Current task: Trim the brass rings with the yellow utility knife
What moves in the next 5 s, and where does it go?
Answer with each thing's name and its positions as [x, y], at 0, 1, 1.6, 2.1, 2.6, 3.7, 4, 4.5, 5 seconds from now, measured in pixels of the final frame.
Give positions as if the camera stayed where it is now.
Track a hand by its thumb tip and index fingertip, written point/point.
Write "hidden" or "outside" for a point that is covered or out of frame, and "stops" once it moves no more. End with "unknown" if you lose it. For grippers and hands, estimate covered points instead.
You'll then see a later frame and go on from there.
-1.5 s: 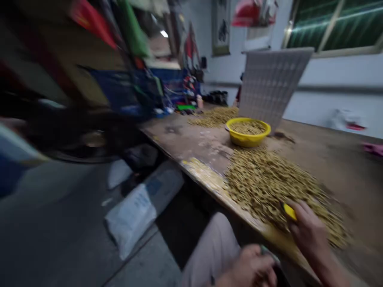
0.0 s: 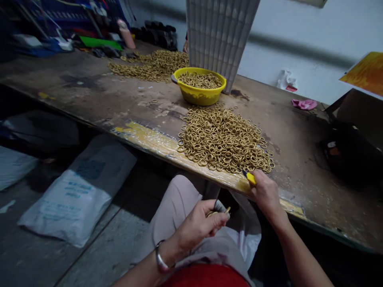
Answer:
yellow utility knife: [250, 178] [235, 186] [244, 188] [234, 159] [242, 178] [251, 177] [236, 161] [240, 183] [233, 200]
handful of brass rings: [211, 214] [210, 206] [211, 208] [212, 210] [209, 201] [209, 208] [209, 210] [206, 205] [208, 212]
brass ring: hidden [221, 189] [232, 213] hidden hidden hidden hidden hidden hidden
brass ring: hidden hidden hidden hidden [223, 182] [219, 199] hidden hidden hidden
brass ring: hidden hidden hidden hidden hidden hidden hidden [220, 185] [221, 193]
left hand: [230, 218]/[223, 224] [222, 192]/[222, 195] [229, 220]/[224, 224] [223, 197]/[224, 199] [221, 186]/[223, 185] [221, 203]/[215, 211] [220, 194]/[222, 199] [218, 188]/[221, 187] [224, 202]/[219, 205]
right hand: [256, 182]/[248, 177] [225, 188]/[225, 191] [253, 198]/[245, 194] [242, 163]/[236, 160] [226, 179]/[227, 182] [254, 181]/[246, 176] [243, 163]/[238, 161] [226, 183]/[226, 183] [233, 200]/[225, 198]

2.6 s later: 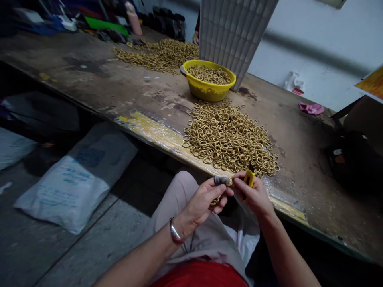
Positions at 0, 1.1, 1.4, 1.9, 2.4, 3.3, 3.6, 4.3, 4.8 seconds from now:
yellow utility knife: [250, 179] [256, 178] [242, 161] [247, 185] [238, 201] [252, 164] [252, 159] [257, 196] [246, 209]
handful of brass rings: [215, 200] [215, 207] [214, 209] [212, 204] [215, 212] [215, 209] [214, 205] [217, 219] [221, 228]
brass ring: [230, 182] [227, 200] hidden hidden hidden hidden hidden hidden hidden
brass ring: hidden hidden hidden [227, 184] [228, 193] [228, 195] hidden hidden hidden
brass ring: hidden hidden hidden hidden hidden hidden hidden [235, 196] [238, 204]
left hand: [229, 186]/[230, 184] [230, 204]/[222, 211] [226, 194]/[227, 199] [226, 188]/[227, 187] [232, 203]/[226, 205] [231, 198]/[228, 199] [226, 191]/[226, 197] [236, 203]/[234, 203] [241, 212]/[232, 212]
right hand: [234, 179]/[233, 182] [259, 183]/[251, 177] [249, 164]/[243, 161] [234, 183]/[233, 183] [239, 201]/[231, 199] [251, 166]/[248, 164] [251, 162]/[248, 162] [239, 197]/[240, 199] [249, 210]/[239, 206]

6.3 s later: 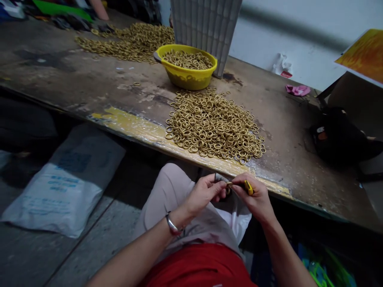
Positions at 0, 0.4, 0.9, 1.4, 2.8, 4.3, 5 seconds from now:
yellow utility knife: [248, 187] [240, 195] [235, 193] [231, 152] [228, 187] [224, 189] [226, 155]
left hand: [228, 182]/[226, 188] [228, 191]/[225, 193] [224, 194]/[223, 201] [232, 206]/[225, 201] [217, 191]/[216, 198] [213, 184]/[212, 188] [220, 187]/[215, 187]
right hand: [234, 186]/[233, 186] [236, 194]/[229, 192] [242, 192]/[235, 189] [232, 154]/[228, 152] [234, 185]/[227, 181] [225, 190]/[223, 193] [232, 158]/[228, 157]

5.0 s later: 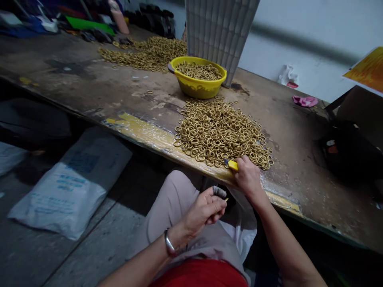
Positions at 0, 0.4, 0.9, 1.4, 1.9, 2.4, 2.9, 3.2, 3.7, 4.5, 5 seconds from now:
yellow utility knife: [233, 165] [245, 175] [238, 196] [249, 182] [237, 169] [241, 190] [234, 200] [253, 179] [240, 169] [233, 197] [239, 179]
handful of brass rings: hidden [210, 198] [209, 204] [208, 212] [206, 198] [208, 201] [208, 200] [208, 199] [209, 197] stops
brass ring: hidden [227, 171] [223, 193] [226, 207] hidden hidden hidden hidden hidden hidden hidden
brass ring: hidden hidden hidden hidden hidden [222, 190] [225, 193] [227, 212] hidden hidden hidden
left hand: [228, 200]/[222, 199] [220, 184]/[220, 186] [227, 200]/[223, 200] [226, 210]/[220, 214] [215, 184]/[218, 192] [224, 197]/[222, 198] [227, 201]/[223, 203] [228, 222]/[221, 223] [218, 183]/[219, 191] [225, 195]/[221, 201] [221, 199]/[220, 205]
right hand: [240, 169]/[235, 167] [230, 172]/[231, 176] [227, 195]/[225, 202] [255, 189]/[248, 186] [236, 171]/[233, 173] [230, 188]/[228, 193] [238, 203]/[229, 199] [254, 185]/[247, 178] [236, 170]/[236, 174] [235, 197]/[227, 194] [249, 182]/[243, 181]

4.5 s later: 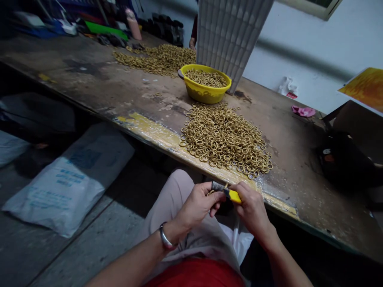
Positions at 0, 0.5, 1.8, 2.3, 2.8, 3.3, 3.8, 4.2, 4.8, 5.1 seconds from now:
yellow utility knife: [235, 196] [240, 180] [244, 190] [236, 202] [232, 199] [245, 174] [244, 180] [240, 185] [238, 187] [244, 171]
brass ring: hidden hidden hidden hidden hidden hidden [229, 180] [223, 187] [226, 193] [226, 196]
left hand: [228, 193]/[223, 199] [224, 197]/[223, 202] [230, 198]/[230, 193] [227, 199]/[224, 199] [226, 196]/[226, 195] [233, 205]/[228, 206] [224, 188]/[223, 184] [222, 192]/[220, 195] [225, 199]/[220, 202] [228, 198]/[221, 201]
right hand: [236, 197]/[228, 194] [249, 184]/[244, 183] [232, 188]/[236, 197] [236, 202]/[232, 205] [233, 198]/[231, 201] [249, 179]/[244, 176] [233, 174]/[235, 181] [228, 183]/[232, 195] [247, 189]/[243, 189] [251, 176]/[244, 171]

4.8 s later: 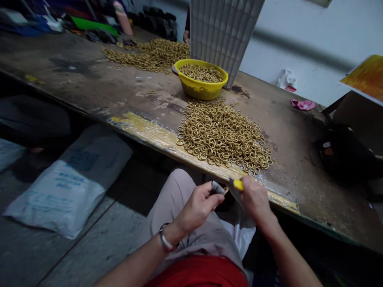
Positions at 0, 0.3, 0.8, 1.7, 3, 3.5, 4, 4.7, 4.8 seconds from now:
yellow utility knife: [238, 184] [243, 168] [244, 165] [235, 195] [241, 177] [232, 193] [257, 177] [245, 178] [240, 181]
handful of brass rings: hidden hidden hidden hidden [207, 196] hidden hidden [214, 185] [213, 187]
brass ring: hidden hidden hidden hidden [221, 181] [224, 186] [224, 192] hidden hidden
left hand: [224, 198]/[219, 201] [227, 197]/[220, 200] [225, 180]/[220, 185] [227, 192]/[222, 198] [220, 182]/[220, 186] [226, 190]/[221, 195] [226, 200]/[219, 206] [225, 183]/[226, 181] [224, 186]/[225, 186]
right hand: [247, 186]/[242, 186] [250, 172]/[243, 167] [244, 168]/[239, 167] [237, 197]/[231, 195] [227, 177]/[226, 184] [236, 195]/[228, 193] [261, 183]/[254, 178] [233, 173]/[237, 179] [229, 177]/[234, 181]

